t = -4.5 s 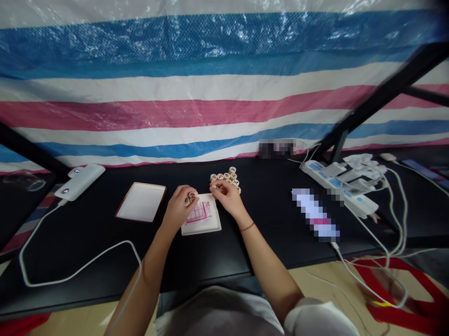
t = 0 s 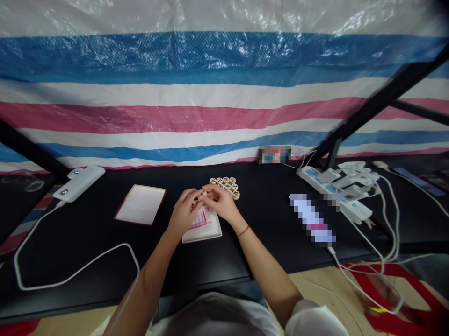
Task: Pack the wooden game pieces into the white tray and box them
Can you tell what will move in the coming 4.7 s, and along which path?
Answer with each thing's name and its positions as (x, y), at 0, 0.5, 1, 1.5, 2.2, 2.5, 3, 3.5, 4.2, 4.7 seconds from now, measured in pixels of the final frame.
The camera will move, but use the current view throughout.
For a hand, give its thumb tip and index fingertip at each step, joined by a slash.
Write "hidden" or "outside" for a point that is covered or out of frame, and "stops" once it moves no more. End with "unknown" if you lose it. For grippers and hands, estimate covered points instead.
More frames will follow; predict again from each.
round wooden chess piece: (201, 196) (212, 207) (212, 205) (210, 203) hidden hidden hidden hidden hidden hidden
round wooden chess piece: (205, 194) (219, 187) (217, 190) (213, 198) (209, 203) stops
left hand: (200, 200)/(203, 191) (213, 209)/(212, 212) (209, 210)/(212, 209) (208, 209)/(209, 198) (204, 208)/(205, 199) (204, 208)/(205, 198) (197, 209)/(199, 196) (187, 209)/(194, 200) stops
right hand: (201, 198)/(202, 189) (220, 187)/(220, 184) (216, 189)/(217, 188) (214, 199)/(210, 194) (211, 206)/(206, 205) (213, 207)/(207, 205) (213, 207)/(205, 202) stops

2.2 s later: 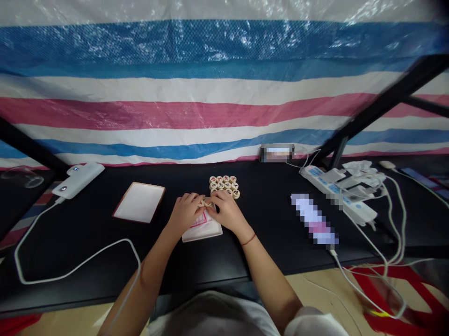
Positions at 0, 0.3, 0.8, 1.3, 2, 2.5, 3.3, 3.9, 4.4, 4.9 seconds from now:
round wooden chess piece: (213, 179) (213, 179) (213, 179) (213, 179) (213, 179) (213, 179) (213, 179) (212, 178) (189, 192) (181, 209)
round wooden chess piece: hidden hidden hidden hidden hidden hidden hidden hidden (194, 190) (215, 183)
left hand: (202, 207)/(204, 197) (203, 207)/(204, 197) (196, 208)/(198, 195) (185, 208)/(193, 199) (186, 207)/(193, 198) (185, 207)/(193, 198) (186, 207)/(193, 198) (192, 204)/(193, 189) (188, 196)/(191, 184) (183, 209)/(184, 208)
right hand: (210, 205)/(205, 204) (212, 206)/(206, 204) (212, 206)/(204, 201) (210, 205)/(204, 201) (211, 206)/(204, 200) (210, 205)/(206, 200) (213, 198)/(211, 196) (208, 182)/(209, 179) (189, 190)/(191, 183) (213, 182)/(216, 179)

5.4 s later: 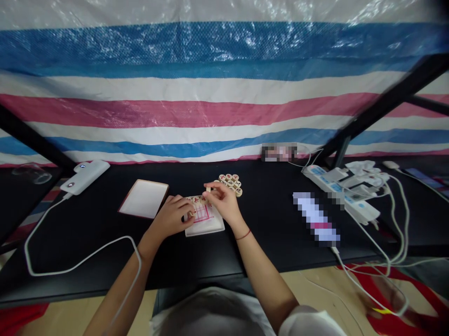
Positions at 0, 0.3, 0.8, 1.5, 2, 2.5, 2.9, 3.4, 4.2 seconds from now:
round wooden chess piece: (208, 190) (199, 209) (190, 214) (190, 214) (190, 211) stops
round wooden chess piece: (222, 177) (222, 177) (222, 177) (222, 177) (222, 177) (221, 176) (220, 176) (214, 171) (196, 211)
round wooden chess piece: hidden hidden hidden hidden hidden hidden hidden (213, 175) (214, 187)
left hand: (192, 216)/(192, 216) (191, 210)/(192, 212) (184, 199)/(187, 196) (184, 200)/(187, 199) (184, 201)/(187, 199) (183, 199)/(186, 196) (183, 199)/(187, 196) (185, 199)/(187, 190) (197, 214)/(196, 214)
right hand: (204, 194)/(206, 189) (201, 213)/(195, 208) (192, 218)/(189, 216) (191, 219)/(191, 215) (188, 217)/(192, 212) (219, 177)/(217, 171) (219, 179)/(218, 176) (210, 174)/(211, 168) (213, 190)/(215, 186)

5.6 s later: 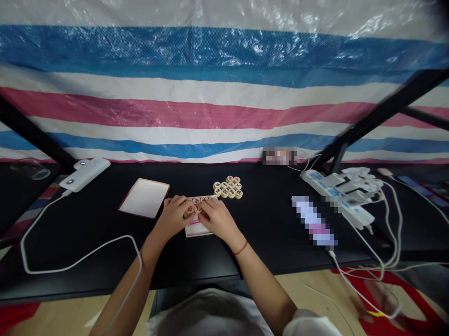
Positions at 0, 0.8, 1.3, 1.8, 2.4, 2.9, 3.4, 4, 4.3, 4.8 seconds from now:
round wooden chess piece: (230, 178) (231, 176) (229, 177) (217, 173) (200, 191) (199, 194) stops
round wooden chess piece: hidden hidden hidden (218, 177) (206, 188) (214, 186) stops
left hand: (193, 212)/(193, 211) (195, 191)/(198, 188) (200, 199)/(203, 194) (200, 196)/(202, 187) (199, 196)/(201, 187) (201, 196)/(201, 194) (200, 197)/(204, 193) (198, 196)/(201, 191) (199, 197)/(201, 193) (200, 198)/(204, 194)
right hand: (201, 213)/(200, 213) (229, 176)/(229, 173) (227, 177)/(227, 171) (214, 174)/(216, 168) (202, 192)/(203, 183) (211, 187)/(210, 185) stops

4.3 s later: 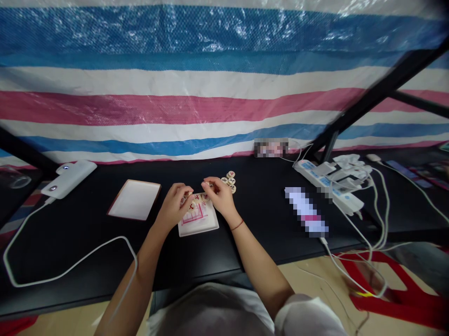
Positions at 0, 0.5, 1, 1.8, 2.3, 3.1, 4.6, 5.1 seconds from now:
round wooden chess piece: (189, 195) (191, 197) (192, 197) (199, 208) hidden hidden hidden hidden
round wooden chess piece: (206, 184) (206, 184) (209, 182) (215, 181) (200, 207) (198, 207) hidden hidden
round wooden chess piece: (231, 175) (231, 175) (231, 175) (231, 175) (231, 175) (231, 175) (206, 195) (202, 198)
left hand: (190, 196)/(192, 193) (191, 197)/(195, 194) (191, 198)/(196, 195) (200, 212)/(200, 208) (195, 210)/(200, 197) (196, 210)/(200, 197) (203, 203)/(206, 194) (201, 202)/(202, 198)
right hand: (203, 185)/(203, 182) (203, 185)/(203, 182) (208, 184)/(206, 181) (215, 182)/(212, 178) (201, 212)/(201, 209) (200, 211)/(201, 208) (204, 199)/(206, 196) (214, 190)/(216, 188)

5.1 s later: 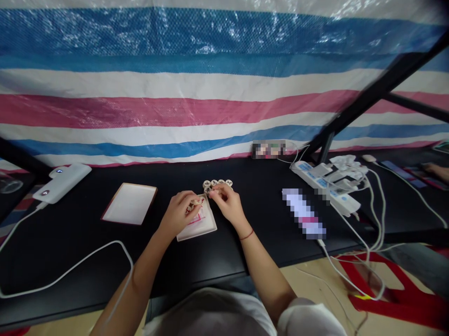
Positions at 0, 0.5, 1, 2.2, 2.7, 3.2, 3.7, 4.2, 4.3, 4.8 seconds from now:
round wooden chess piece: (199, 202) (196, 203) (206, 214) hidden hidden hidden hidden hidden hidden hidden
round wooden chess piece: (213, 192) (213, 192) (217, 190) (203, 205) stops
round wooden chess piece: (207, 184) (207, 184) (207, 184) (207, 184) (204, 183) (203, 182) (186, 199) (185, 222) (185, 222) hidden
round wooden chess piece: hidden hidden hidden hidden hidden hidden (191, 198) (201, 191) (198, 193) (187, 219)
left hand: (197, 205)/(199, 201) (196, 205)/(200, 199) (207, 215)/(208, 215) (195, 213)/(198, 198) (195, 212)/(198, 197) (197, 209)/(199, 192) (186, 206)/(189, 198) (189, 222)/(190, 223) (188, 223)/(189, 225) (178, 205)/(182, 198)
right hand: (211, 193)/(212, 190) (211, 193)/(213, 191) (213, 193)/(215, 187) (205, 211)/(204, 209) (203, 183)/(205, 179) (203, 180)/(203, 178) (185, 204)/(187, 195) (197, 193)/(199, 187) (194, 197)/(197, 190) (186, 226)/(189, 220)

